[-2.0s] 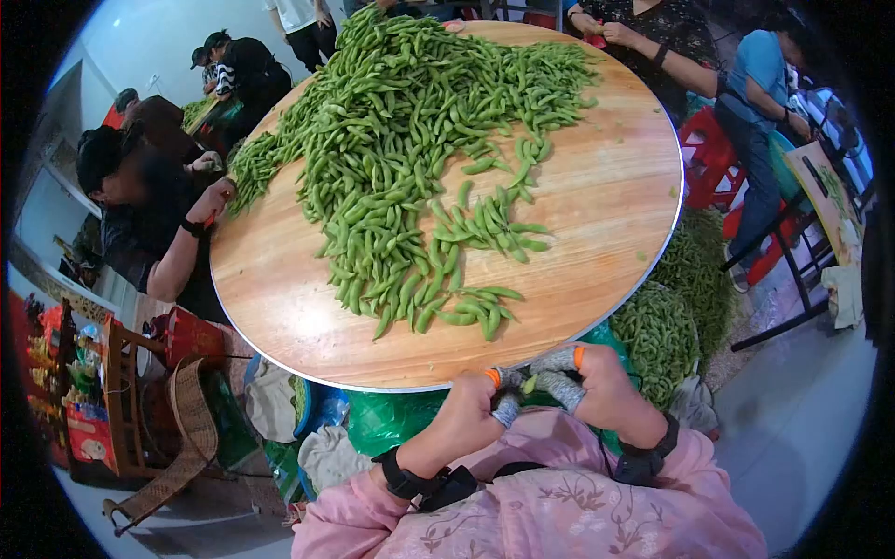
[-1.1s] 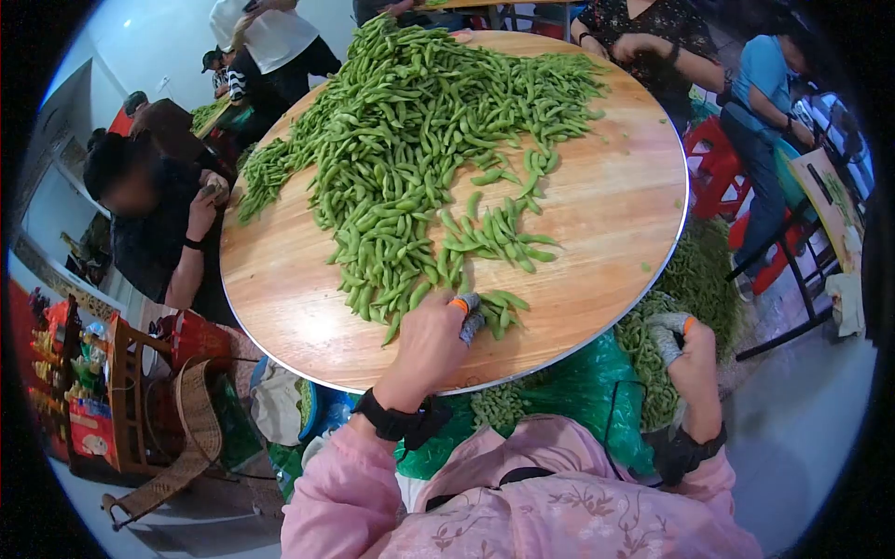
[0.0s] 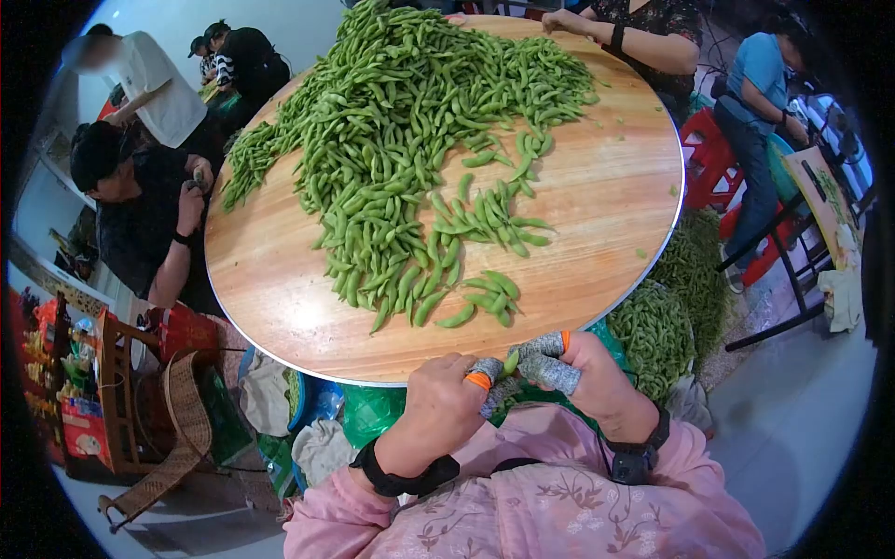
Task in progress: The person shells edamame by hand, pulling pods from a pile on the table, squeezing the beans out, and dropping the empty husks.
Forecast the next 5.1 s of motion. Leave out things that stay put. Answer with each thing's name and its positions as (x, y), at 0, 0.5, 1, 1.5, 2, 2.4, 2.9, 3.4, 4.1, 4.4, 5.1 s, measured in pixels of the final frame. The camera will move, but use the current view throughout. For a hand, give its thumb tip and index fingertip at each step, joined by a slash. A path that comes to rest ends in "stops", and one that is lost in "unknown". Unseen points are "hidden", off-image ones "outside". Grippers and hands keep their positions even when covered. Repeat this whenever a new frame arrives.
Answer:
green edamame pod: (510, 362) (503, 369) (507, 381) hidden hidden hidden hidden hidden hidden hidden hidden
green edamame pod: (456, 319) (456, 319) (456, 319) (465, 326) (474, 334) (493, 368) (504, 363) (507, 364) (503, 368) (496, 370) (495, 366)
left hand: (495, 386)/(492, 372) (505, 386)/(497, 384) (499, 392)/(496, 400) (462, 328)/(448, 316) (471, 341)/(474, 327) (477, 348)/(483, 390) (499, 394)/(492, 378) (493, 391)/(486, 381) (502, 389)/(499, 386) (497, 379)/(483, 382) (496, 385)/(493, 387)
right hand: (527, 365)/(513, 366) (516, 374)/(508, 370) (512, 388)/(504, 384) (642, 332)/(638, 321) (504, 368)/(488, 343) (521, 367)/(511, 342) (526, 367)/(510, 366) (517, 367)/(509, 372) (510, 377)/(504, 377) (509, 382)/(502, 378) (504, 380)/(497, 380)

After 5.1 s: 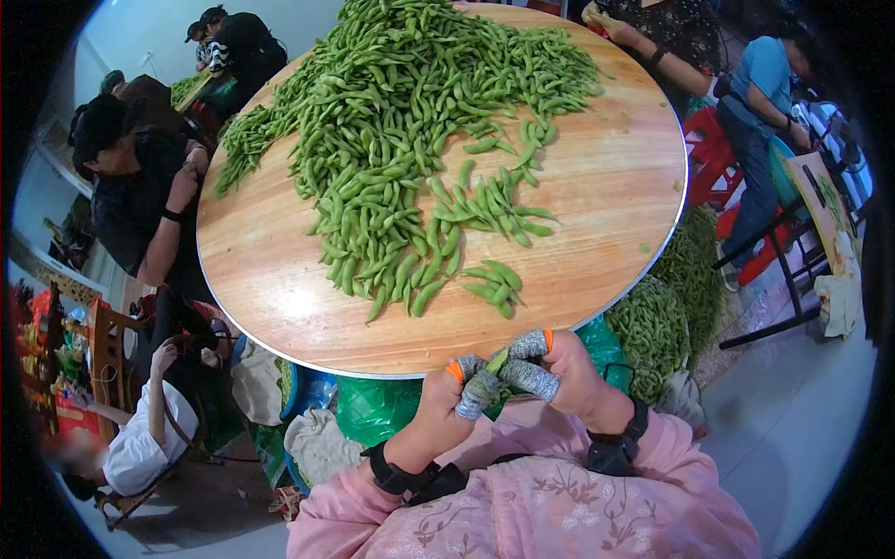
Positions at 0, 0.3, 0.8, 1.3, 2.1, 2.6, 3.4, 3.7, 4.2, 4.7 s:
green edamame pod: (498, 361) (497, 364) (537, 368) hidden hidden hidden hidden hidden hidden hidden
green edamame pod: hidden hidden (495, 295) (502, 293) (515, 352) (512, 360) (498, 373) hidden hidden hidden
green edamame pod: hidden hidden hidden hidden (491, 297) (491, 297) (491, 297) (491, 297) (486, 307) (496, 345)
left hand: (498, 379)/(494, 382) (484, 371)/(488, 387) (490, 389)/(493, 381) (492, 313)/(482, 301) (493, 378)/(497, 357) (508, 384)/(500, 367) (498, 385)/(504, 382) (504, 346)/(485, 337) (474, 344)/(459, 339) (498, 372)/(491, 356)
right hand: (506, 375)/(500, 375) (507, 380)/(507, 374) (553, 373)/(543, 359) (578, 342)/(571, 324) (532, 354)/(521, 354) (523, 359)/(514, 360) (514, 389)/(503, 372) (635, 335)/(626, 316) (538, 344)/(527, 334) (520, 332)/(503, 333)

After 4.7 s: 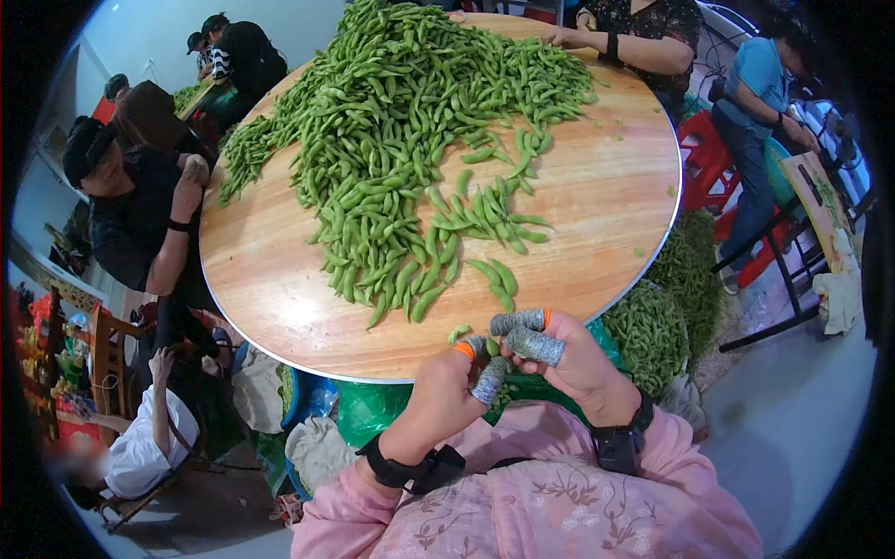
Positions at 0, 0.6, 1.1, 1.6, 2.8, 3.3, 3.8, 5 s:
green edamame pod: (492, 348) (503, 376) (463, 318) (497, 353) (503, 352) (507, 352) (501, 361) (491, 365)
left hand: (496, 375)/(489, 360) (509, 397)/(505, 384) (457, 327)/(455, 312) (485, 383)/(489, 346) (492, 389)/(488, 368) (490, 390)/(485, 371) (498, 385)/(495, 374) (495, 391)/(492, 385)
right hand: (516, 335)/(500, 337) (514, 376)/(507, 364) (558, 345)/(544, 341) (518, 358)/(500, 345) (520, 367)/(507, 367) (519, 366)/(510, 371) (511, 373)/(507, 375) (510, 380)/(517, 388)

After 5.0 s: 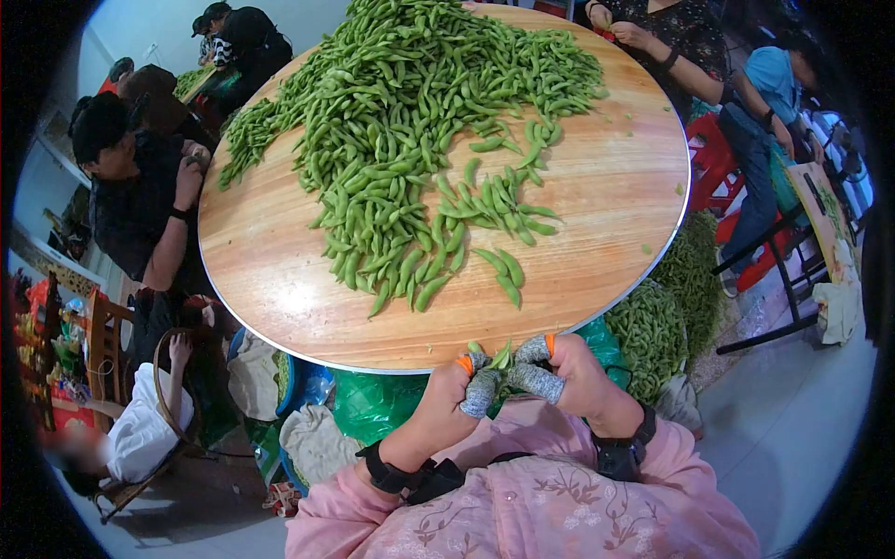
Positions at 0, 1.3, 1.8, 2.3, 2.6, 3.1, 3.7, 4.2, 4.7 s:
green edamame pod: (509, 291) (516, 293) (517, 308) (528, 324) (531, 352) (529, 356) (522, 363) (519, 362) (511, 369)
left hand: (500, 385)/(497, 379) (523, 309)/(503, 290) (471, 335)/(484, 319) (509, 341)/(506, 334) (523, 362)/(515, 371) (523, 378)/(526, 373) (511, 394)/(521, 381) (513, 384)/(513, 371) (504, 384)/(509, 383)
right hand: (516, 374)/(523, 382) (653, 332)/(649, 317) (597, 340)/(590, 322) (554, 350)/(546, 329) (548, 348)/(531, 348) (547, 351)/(530, 352) (534, 364)/(524, 366) (532, 366)/(521, 359) (518, 379)/(510, 374)

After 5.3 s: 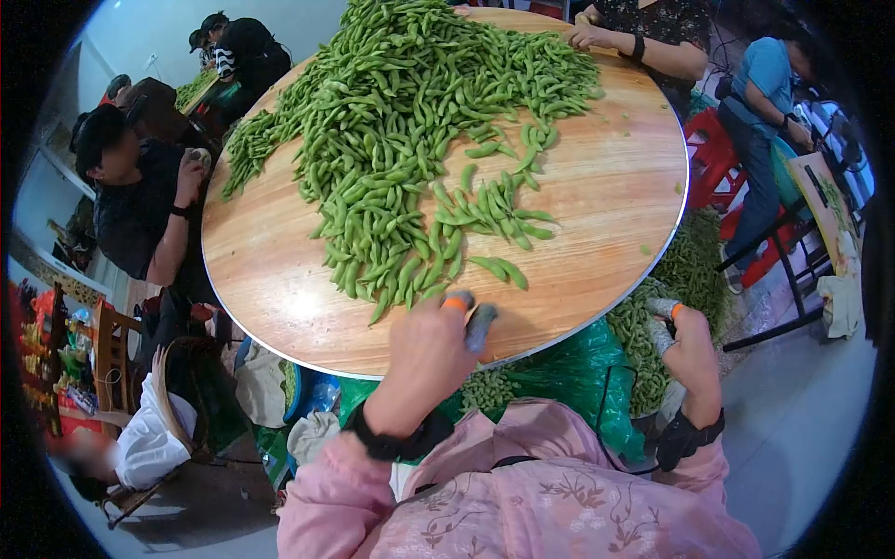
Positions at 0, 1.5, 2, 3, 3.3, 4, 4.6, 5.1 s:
green edamame pod: (489, 266) (520, 345) (511, 354) hidden hidden hidden hidden hidden
green edamame pod: (513, 273) (513, 273) (513, 273) (513, 273) (513, 273) (519, 260) (541, 341) (535, 346)
left hand: (480, 313)/(466, 309) (487, 380)/(493, 355) (510, 371)/(503, 361) (445, 356)/(443, 345) (478, 302)/(467, 283) (514, 281)/(493, 280) (521, 375)/(523, 347) (512, 374)/(509, 355)
right hand: (658, 326)/(655, 304) (538, 347)/(525, 356) (525, 357)/(518, 360) (636, 331)/(632, 315) (646, 328)/(642, 309) (584, 333)/(582, 313) (553, 339)/(537, 334) (551, 353)/(541, 360)

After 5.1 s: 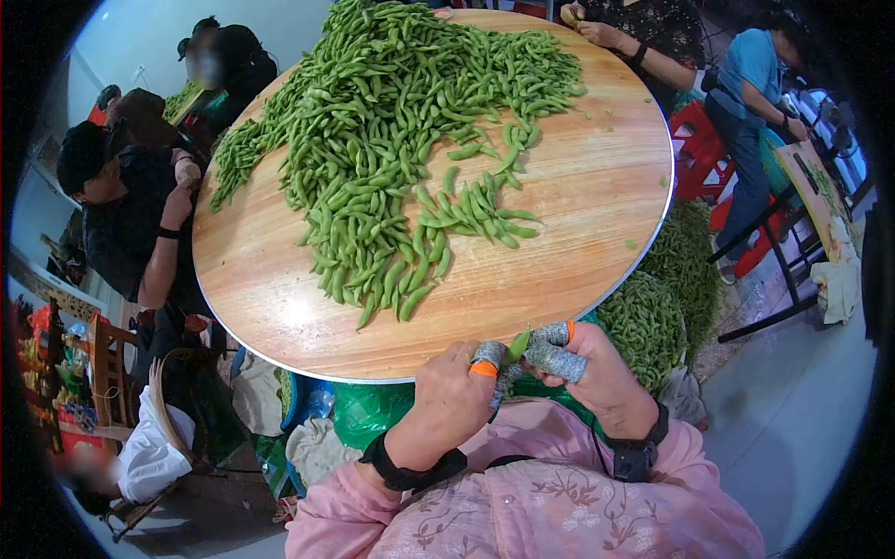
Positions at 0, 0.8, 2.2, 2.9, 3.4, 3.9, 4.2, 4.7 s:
green edamame pod: (519, 345) (506, 348) (483, 368) (511, 341) hidden hidden hidden hidden
green edamame pod: (414, 302) (414, 302) (414, 302) (414, 302) (428, 307) (444, 312) (475, 347) (479, 357)
left hand: (499, 373)/(495, 354) (494, 371)/(486, 359) (484, 382)/(491, 380) (511, 363)/(507, 361) (434, 327)/(429, 317) (436, 326)/(434, 327) (467, 360)/(473, 369) (473, 376)/(475, 380)
right hand: (535, 351)/(525, 359) (514, 355)/(502, 354) (507, 381)/(498, 372) (526, 354)/(524, 349) (624, 321)/(622, 307) (542, 343)/(534, 329) (497, 356)/(487, 363) (492, 368)/(487, 373)

